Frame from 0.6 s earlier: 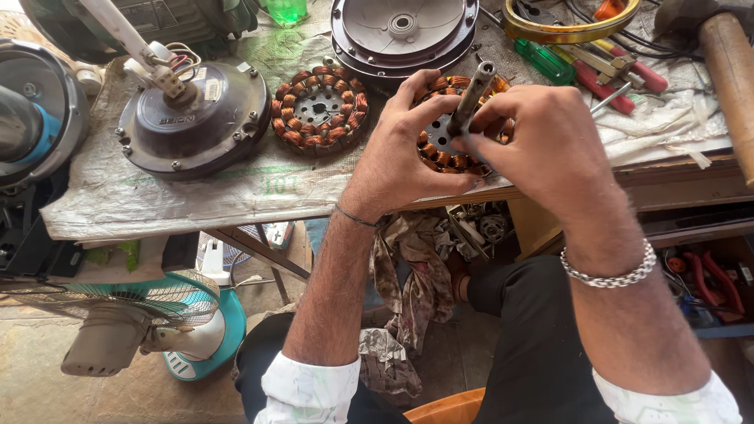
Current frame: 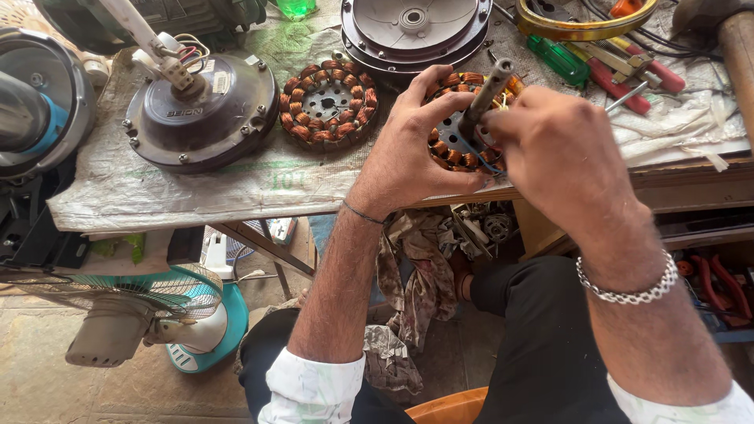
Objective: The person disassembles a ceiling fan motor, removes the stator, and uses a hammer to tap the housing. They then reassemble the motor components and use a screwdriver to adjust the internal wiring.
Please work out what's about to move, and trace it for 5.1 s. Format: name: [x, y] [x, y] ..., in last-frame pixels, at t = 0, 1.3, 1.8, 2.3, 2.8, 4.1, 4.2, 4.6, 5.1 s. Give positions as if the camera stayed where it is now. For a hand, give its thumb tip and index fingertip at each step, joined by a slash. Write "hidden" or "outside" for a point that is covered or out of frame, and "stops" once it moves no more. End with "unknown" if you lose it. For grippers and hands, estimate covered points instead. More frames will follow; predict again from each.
right hand: [502, 135]/[488, 127] [517, 144]/[490, 126] [527, 131]/[507, 134] [484, 133]/[484, 116] [485, 145]/[490, 133] [502, 142]/[490, 132] [507, 147]/[496, 138] [485, 143]/[494, 135] [489, 143]/[484, 130]

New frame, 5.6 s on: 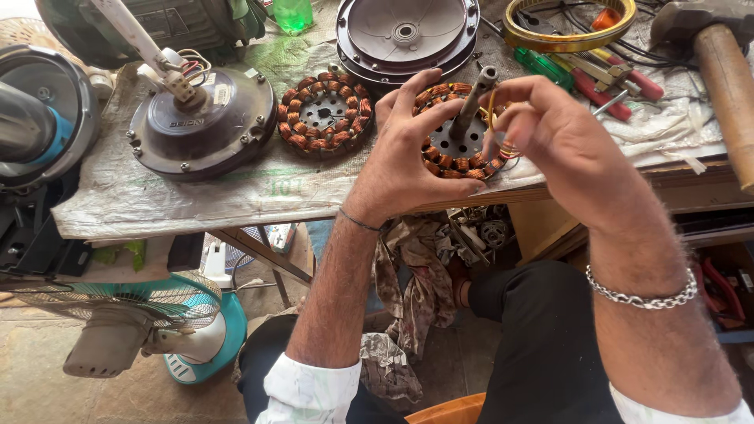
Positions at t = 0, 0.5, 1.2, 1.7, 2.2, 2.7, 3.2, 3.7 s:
copper-wound stator with shaft and lead wires: [462, 133] [457, 129] [455, 131] [454, 130] [456, 126] [455, 129] [457, 130] [441, 133]
left hand: [478, 194]/[468, 101] [487, 175]/[463, 119] [455, 121]/[462, 86] [444, 118]/[438, 108] [449, 109]/[442, 80] [446, 92]/[431, 112] [445, 99]/[431, 115] [431, 101]/[397, 102]
right hand: [496, 143]/[486, 105] [480, 125]/[473, 103] [461, 137]/[470, 97] [462, 149]/[462, 126] [465, 139]/[468, 121] [460, 133]/[466, 127] [455, 130]/[471, 113] [372, 272]/[387, 270]

